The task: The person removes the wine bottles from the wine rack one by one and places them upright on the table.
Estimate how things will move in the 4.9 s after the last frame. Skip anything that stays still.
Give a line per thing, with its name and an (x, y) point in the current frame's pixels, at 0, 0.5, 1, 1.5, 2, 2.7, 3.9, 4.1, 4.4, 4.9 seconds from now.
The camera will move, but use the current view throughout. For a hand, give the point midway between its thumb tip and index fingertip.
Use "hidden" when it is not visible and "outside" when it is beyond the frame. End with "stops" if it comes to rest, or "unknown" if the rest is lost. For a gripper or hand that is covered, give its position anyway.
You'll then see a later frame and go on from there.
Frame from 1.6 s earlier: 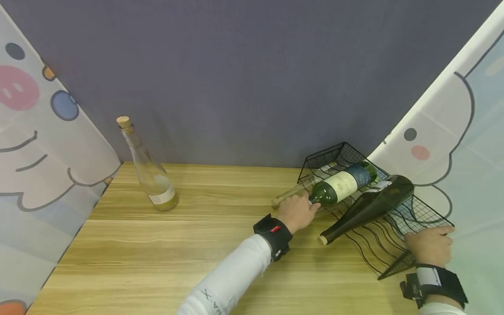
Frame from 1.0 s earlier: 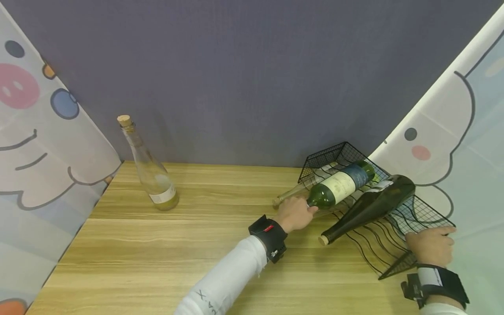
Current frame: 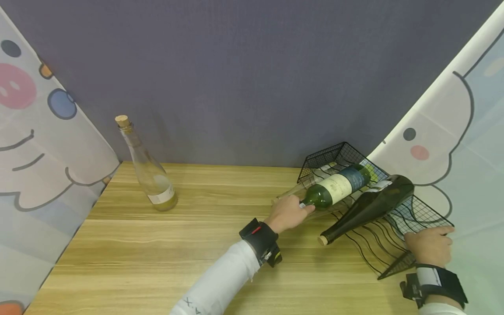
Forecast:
green wine bottle with cream and blue label: (334, 188) (334, 189) (336, 189) (340, 186) (340, 180) (327, 169) (297, 156) (287, 153) (273, 151) (263, 160)
left hand: (310, 216) (309, 217) (308, 217) (311, 213) (310, 207) (295, 197) (264, 187) (253, 184) (246, 180) (231, 185)

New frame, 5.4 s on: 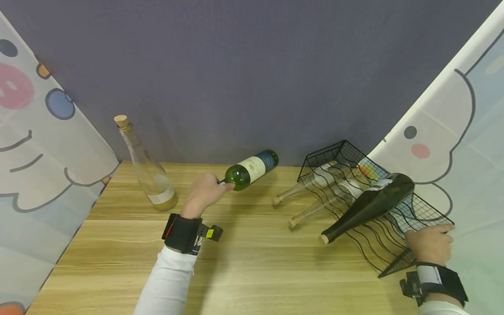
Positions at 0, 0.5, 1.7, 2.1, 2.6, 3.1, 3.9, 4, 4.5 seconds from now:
green wine bottle with cream and blue label: (250, 170) (247, 177) (246, 182) (243, 178) (247, 178) (251, 174) (251, 182) stops
left hand: (223, 191) (222, 196) (217, 210) (217, 194) (222, 191) (222, 174) (214, 170) (216, 172) (218, 178)

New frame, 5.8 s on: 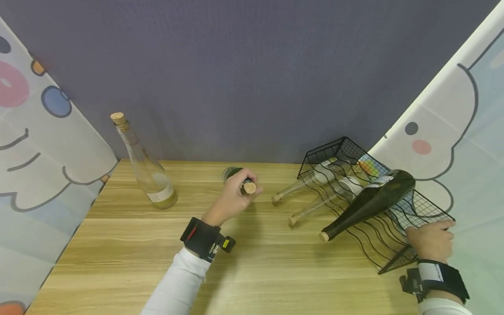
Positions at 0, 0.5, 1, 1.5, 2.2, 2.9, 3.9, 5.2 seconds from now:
green wine bottle with cream and blue label: (235, 177) (240, 183) (241, 197) (240, 202) (240, 205) (241, 205) (231, 204) (207, 200)
left hand: (258, 191) (252, 178) (252, 168) (254, 163) (254, 176) (250, 173) (237, 172) (206, 166)

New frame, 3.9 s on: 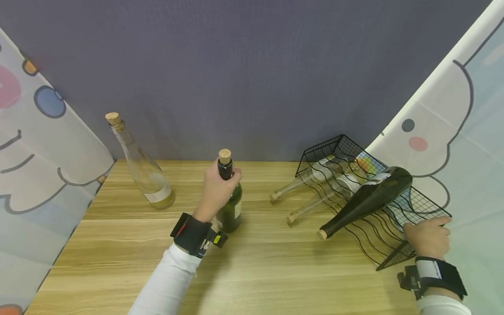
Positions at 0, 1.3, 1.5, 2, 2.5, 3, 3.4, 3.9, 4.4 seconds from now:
green wine bottle with cream and blue label: (229, 204) (205, 200) (200, 200) (180, 199) (167, 198) (158, 198) (154, 198) (148, 200) (148, 199)
left hand: (235, 172) (204, 166) (196, 165) (171, 163) (153, 162) (141, 163) (135, 164) (128, 164) (129, 158)

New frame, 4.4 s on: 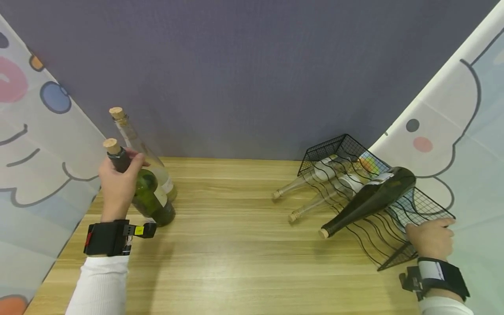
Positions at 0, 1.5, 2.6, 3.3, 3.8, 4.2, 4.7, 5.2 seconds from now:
left hand: (132, 153) (230, 126) (353, 210) (347, 226) stops

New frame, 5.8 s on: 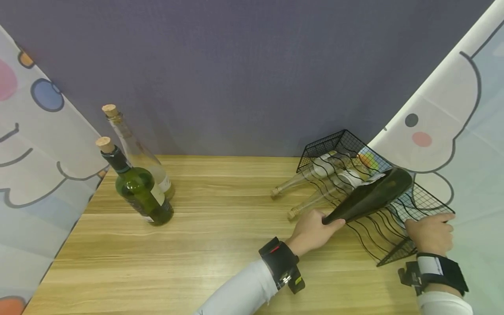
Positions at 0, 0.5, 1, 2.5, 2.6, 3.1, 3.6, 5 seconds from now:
dark tapered wine bottle: (370, 196) (368, 197) (366, 197) (359, 199) (360, 200) (362, 197) (357, 190) (324, 164)
left hand: (339, 230) (337, 231) (335, 231) (316, 227) (316, 228) (316, 226) (312, 219) (276, 196)

